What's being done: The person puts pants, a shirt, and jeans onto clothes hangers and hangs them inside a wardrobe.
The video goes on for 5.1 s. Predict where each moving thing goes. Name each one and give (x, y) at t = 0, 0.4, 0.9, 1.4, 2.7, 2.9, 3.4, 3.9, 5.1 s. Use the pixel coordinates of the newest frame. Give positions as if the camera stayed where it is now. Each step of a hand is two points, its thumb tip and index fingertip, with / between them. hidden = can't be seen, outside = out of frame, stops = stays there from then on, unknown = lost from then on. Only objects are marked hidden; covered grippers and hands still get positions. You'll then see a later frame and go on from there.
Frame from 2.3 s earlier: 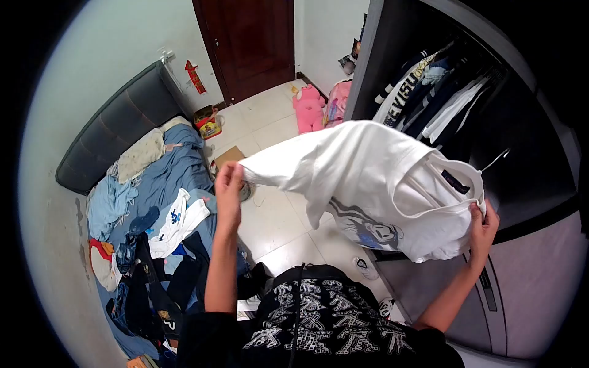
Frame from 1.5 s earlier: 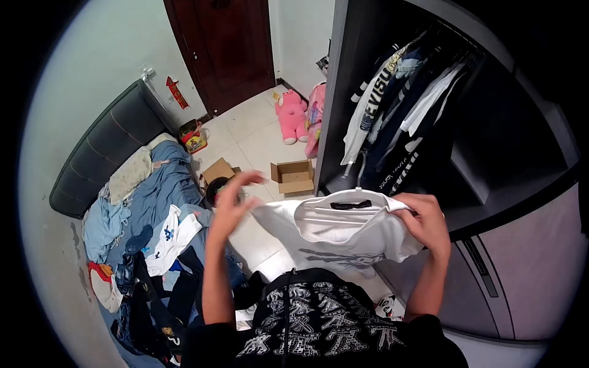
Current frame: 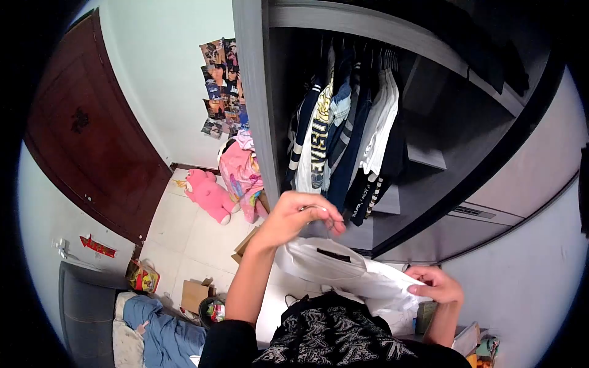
white printed T-shirt: (354, 276) (358, 238) (341, 189) (401, 171) (475, 197) (466, 183) (421, 154) (407, 134) (396, 125)
white plastic hanger: (327, 241) (337, 183) (329, 131) (370, 144) (484, 144) (469, 132) (431, 101) (418, 77) (396, 75)
black hanging shirt: (394, 152) (394, 152) (394, 152) (394, 152) (379, 136) (374, 136) (374, 120) (367, 122) (379, 137)
left hand: (327, 209)/(338, 216) (343, 111)/(352, 127) (279, 112)/(288, 115) (306, 126)/(308, 124) (380, 135)/(376, 118) (370, 146)/(370, 138) (375, 146)/(372, 143) (373, 147)/(372, 143) (400, 63)/(399, 53)
right hand: (408, 288)/(400, 279) (408, 268)/(387, 242) (372, 189)/(355, 168) (450, 220)/(421, 193) (519, 222)/(502, 200) (500, 188)/(488, 173) (426, 129)/(428, 126) (428, 82)/(420, 85) (393, 89)/(389, 90)

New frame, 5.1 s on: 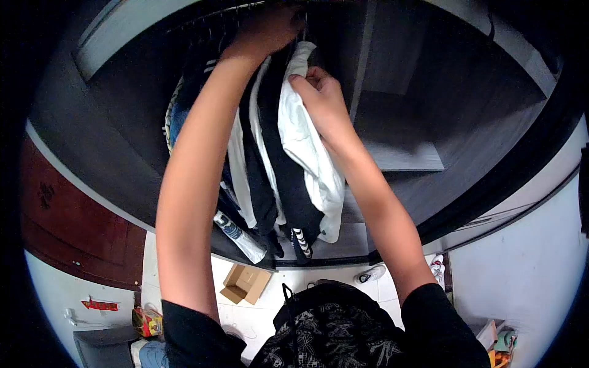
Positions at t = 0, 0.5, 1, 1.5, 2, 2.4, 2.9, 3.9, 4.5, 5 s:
white printed T-shirt: (311, 147) (286, 133) (285, 113) (289, 130) (310, 148) (310, 148) (323, 147) (317, 157) (309, 161) (314, 300)
left hand: (306, 20)/(303, 7) (264, 111)/(259, 85) (270, 123)/(245, 98) (297, 191)/(289, 188) (266, 325)/(260, 323) (248, 367)/(248, 366) (315, 173)/(315, 152) (322, 229)/(315, 213) (258, 332)/(264, 317) outside
right hand: (291, 76)/(290, 79) (283, 81)/(281, 81) (277, 115)/(282, 100) (301, 162)/(306, 155) (327, 264)/(330, 263) (293, 214)/(312, 197) (346, 164)/(344, 166) (334, 212)/(346, 171) (310, 232)/(316, 197) (257, 307)/(263, 306)

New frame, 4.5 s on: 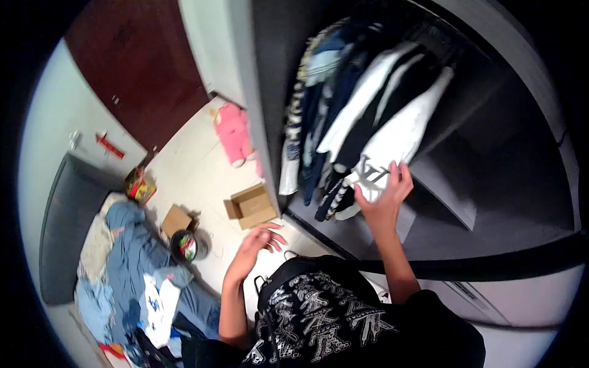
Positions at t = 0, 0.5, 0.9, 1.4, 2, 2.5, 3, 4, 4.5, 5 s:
white printed T-shirt: (400, 138) (332, 236) hidden hidden hidden hidden hidden hidden hidden hidden
black jeans with white stitching: hidden outside outside outside outside outside outside outside (236, 349) (237, 345)
cream white garment: hidden (248, 363) (248, 363) (248, 363) (248, 363) outside outside outside outside outside
blue distressed jeans: hidden (219, 338) (219, 338) (219, 338) (219, 338) (219, 338) (206, 360) (209, 334) (207, 335) (215, 330)
light blue garment with cross patches: hidden (176, 346) (176, 346) (176, 346) (176, 346) (176, 346) (212, 339) (225, 337) (226, 344) (230, 344)
left hand: (268, 232)/(279, 226) (185, 343)/(188, 338) outside outside (241, 367)/(247, 367) outside outside outside (234, 360)/(237, 365) (232, 357)/(236, 362)
right hand: (367, 184)/(394, 161) (311, 197)/(337, 187) (153, 332)/(141, 322) outside (224, 358)/(224, 357) (236, 364)/(235, 360) outside (215, 355)/(220, 353) (216, 359)/(220, 358) (219, 348)/(221, 351)

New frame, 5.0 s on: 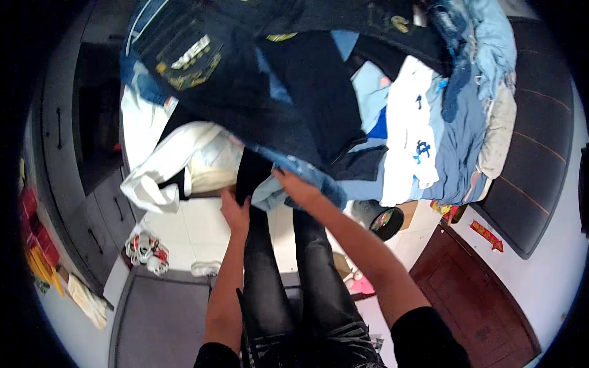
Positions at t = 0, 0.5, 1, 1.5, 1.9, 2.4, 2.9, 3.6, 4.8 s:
black jeans with white stitching: (253, 175) (259, 175) (286, 196) (271, 184) (275, 197) (269, 158) (257, 188) (239, 251) hidden
dark jeans with printed pockets: (221, 64) (240, 21) (248, 11) (335, 16) (346, 6) outside outside stops
blue distressed jeans: (304, 175) (299, 179) (296, 161) (334, 75) (317, 83) (394, 13) (427, 34) stops
light blue garment with cross patches: (269, 193) (287, 198) (310, 196) (331, 117) (351, 126) (419, 109) (406, 108) stops
left hand: (249, 194)/(235, 184) (258, 199)/(250, 198) (280, 233)/(268, 229) (240, 240)/(226, 229) (257, 242)/(246, 233) (213, 304)/(202, 290) (235, 347)/(223, 338) (226, 361)/(215, 353) unknown
right hand: (282, 181)/(273, 170) (316, 197)/(333, 164) (347, 186)/(352, 173) (517, 122)/(515, 121) (273, 132)/(277, 87) (463, 49)/(470, 47) (333, 117)/(315, 128) (301, 159)/(297, 164) unknown

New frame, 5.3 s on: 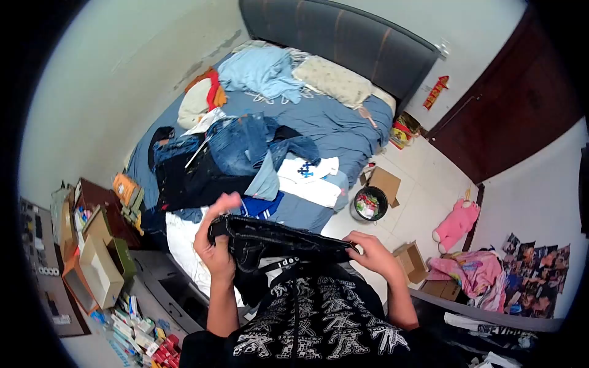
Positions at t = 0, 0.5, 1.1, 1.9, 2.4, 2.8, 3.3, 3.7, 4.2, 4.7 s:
black jeans with white stitching: (276, 247) (384, 206) (320, 158) (293, 76) (328, 83) (356, 78) (359, 40) (319, 113) (314, 144) (309, 147)
black fabric belt: hidden hidden (358, 144) (352, 54) (340, 47) (372, 29) hidden hidden hidden hidden
left hand: (226, 229)/(230, 206) (308, 203)/(298, 195) (275, 149)/(269, 149) (230, 98)/(229, 103) (285, 50)/(266, 51) (312, 26)/(294, 35) (286, 26)/(274, 35) (298, 121)/(292, 122) (302, 154)/(300, 155) (301, 158)/(299, 161)
right hand: (347, 253)/(345, 238) (434, 226)/(425, 195) (361, 149)/(356, 142) (358, 43)/(359, 44) (317, 1)/(312, 5) (405, 35)/(377, 37) (380, 39)/(374, 40) (332, 98)/(333, 99) (320, 128)/(319, 129) (276, 120)/(276, 120)

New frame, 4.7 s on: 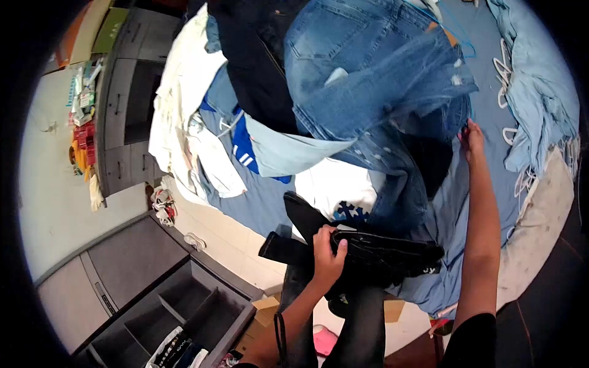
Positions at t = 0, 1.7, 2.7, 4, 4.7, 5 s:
black jeans with white stitching: (373, 258) (454, 218) (451, 222) hidden hidden hidden
blue wire hanger: hidden (539, 120) (528, 132) hidden hidden hidden
left hand: (340, 238)/(334, 231) (468, 165)/(470, 156) (469, 165)/(471, 156) unknown
right hand: (467, 118)/(467, 119) (528, 74)/(527, 75) (505, 118)/(509, 119) unknown

